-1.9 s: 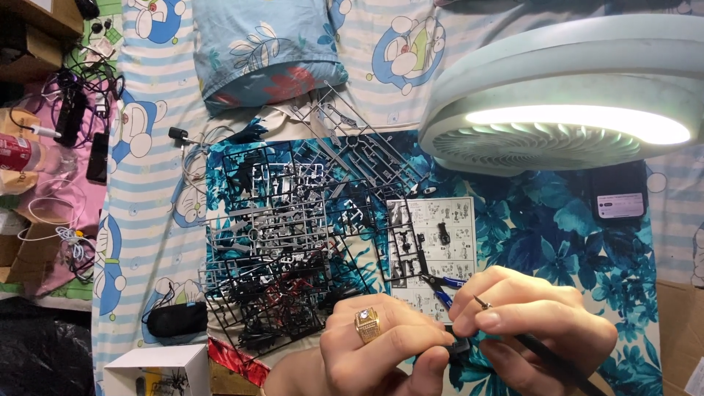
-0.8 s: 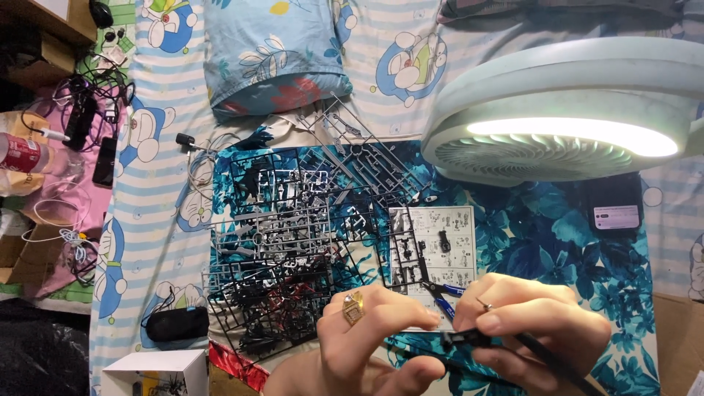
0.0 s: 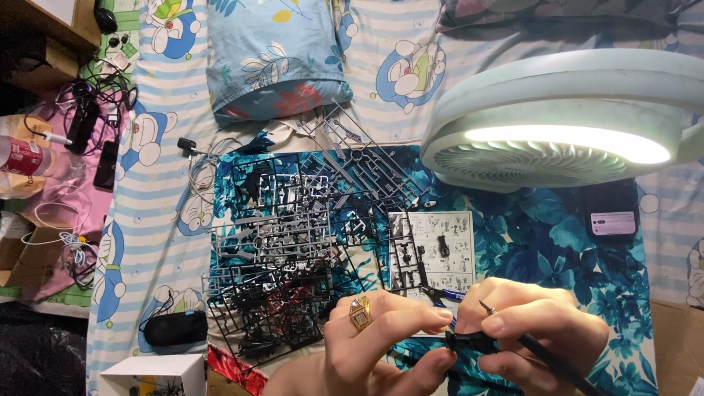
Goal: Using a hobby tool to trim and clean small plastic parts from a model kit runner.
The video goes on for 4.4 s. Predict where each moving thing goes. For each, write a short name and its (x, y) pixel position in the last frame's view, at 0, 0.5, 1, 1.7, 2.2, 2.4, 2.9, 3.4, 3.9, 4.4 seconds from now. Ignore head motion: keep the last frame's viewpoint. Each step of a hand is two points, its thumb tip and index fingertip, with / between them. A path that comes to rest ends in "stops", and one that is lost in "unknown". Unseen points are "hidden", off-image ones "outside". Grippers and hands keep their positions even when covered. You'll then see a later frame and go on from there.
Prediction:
small black plastic model part: (469, 342) (467, 343) (464, 344) (461, 350) (450, 343) (460, 350) (456, 352) (458, 354) (463, 361) (464, 356)
black-handled hobby knife: (543, 354) (542, 356) (538, 357) (538, 367) (534, 371) (533, 376) (531, 378) (544, 381) (554, 390) (548, 390)
left hand: (449, 349)/(439, 320) (450, 354)/(438, 323) (454, 354)/(443, 324) (451, 356)/(453, 335) (437, 346)/(454, 336) (446, 355)/(459, 343) (465, 366)/(469, 341) (456, 369)/(463, 340) (460, 380)/(462, 342) (461, 370)/(457, 340)
right hand: (481, 365)/(489, 330) (480, 368)/(486, 330) (475, 366)/(483, 332) (480, 366)/(488, 337) (475, 356)/(485, 336) (473, 366)/(482, 341) (466, 362)/(476, 345) (494, 351)/(490, 342) (529, 390)/(508, 369) (519, 394)/(493, 363)

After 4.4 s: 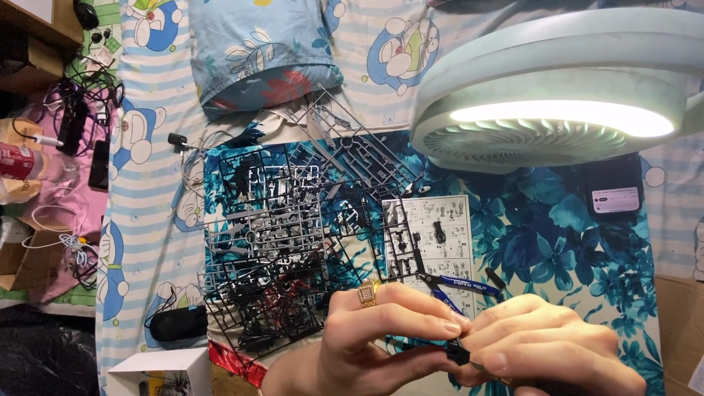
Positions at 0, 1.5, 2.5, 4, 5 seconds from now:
right hand: (514, 391)/(488, 358) (504, 384)/(489, 351) (508, 375)/(487, 350) (513, 384)/(484, 352) (510, 386)/(487, 357)

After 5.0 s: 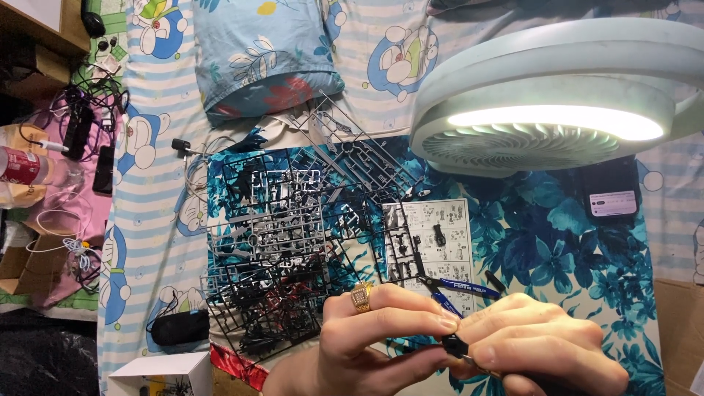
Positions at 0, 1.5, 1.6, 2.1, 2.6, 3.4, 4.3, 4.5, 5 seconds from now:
right hand: (504, 381)/(482, 354) (498, 380)/(481, 348) (500, 379)/(479, 349) (498, 382)/(481, 351) (494, 379)/(476, 352) (494, 374)/(492, 342) (479, 377)/(482, 353) stops

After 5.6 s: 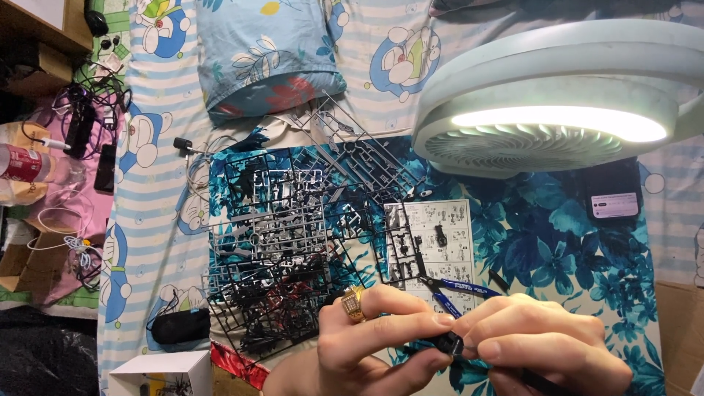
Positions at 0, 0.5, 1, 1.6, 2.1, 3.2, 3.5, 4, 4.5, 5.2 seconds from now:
black-handled hobby knife: (537, 379) (537, 381) (538, 382) (539, 383) (540, 383) (542, 382) (543, 382) (580, 375) (547, 379) (542, 377)
left hand: (446, 356)/(445, 326) (445, 356)/(444, 327) (447, 358)/(446, 327) (448, 358)/(447, 329) (448, 358)/(447, 329) (451, 360)/(450, 329) (452, 362)/(451, 331) (442, 350)/(450, 329) stops
right hand: (479, 370)/(486, 348) (476, 368)/(485, 348) (476, 367)/(485, 349) (478, 368)/(486, 352) (476, 367)/(486, 350) (473, 357)/(487, 351) (475, 360)/(488, 347) (519, 375)/(498, 346) (490, 377)/(485, 352) (482, 372)/(480, 348)

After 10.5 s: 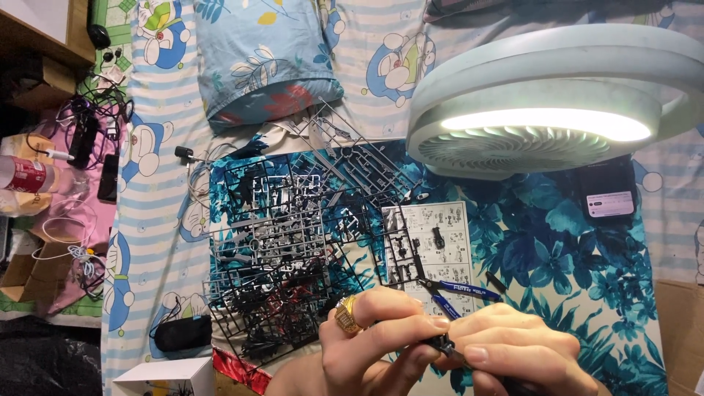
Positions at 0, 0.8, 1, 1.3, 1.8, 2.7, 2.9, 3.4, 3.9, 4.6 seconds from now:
small black plastic model part: (441, 344) (441, 346) (440, 348) (441, 345) (445, 353) (439, 356) stops
black-handled hobby knife: (528, 387) (517, 390) (527, 390) (534, 387) (522, 389) (510, 391) (504, 390) (505, 392) (505, 391) hidden
left hand: (435, 346)/(439, 326) (436, 349)/(440, 328) (432, 348)/(436, 323) (441, 350)/(439, 327) (447, 359)/(443, 334) (437, 359)/(434, 340) (438, 358)/(434, 340) (439, 360)/(434, 342) stops
right hand: (471, 376)/(474, 352) (493, 390)/(504, 368) (499, 377)/(506, 354) (494, 377)/(505, 351) (484, 382)/(501, 359) (489, 384)/(475, 368) (486, 383)/(472, 367) (486, 386)/(475, 368) (485, 385)/(474, 367) (479, 395)/(475, 371)

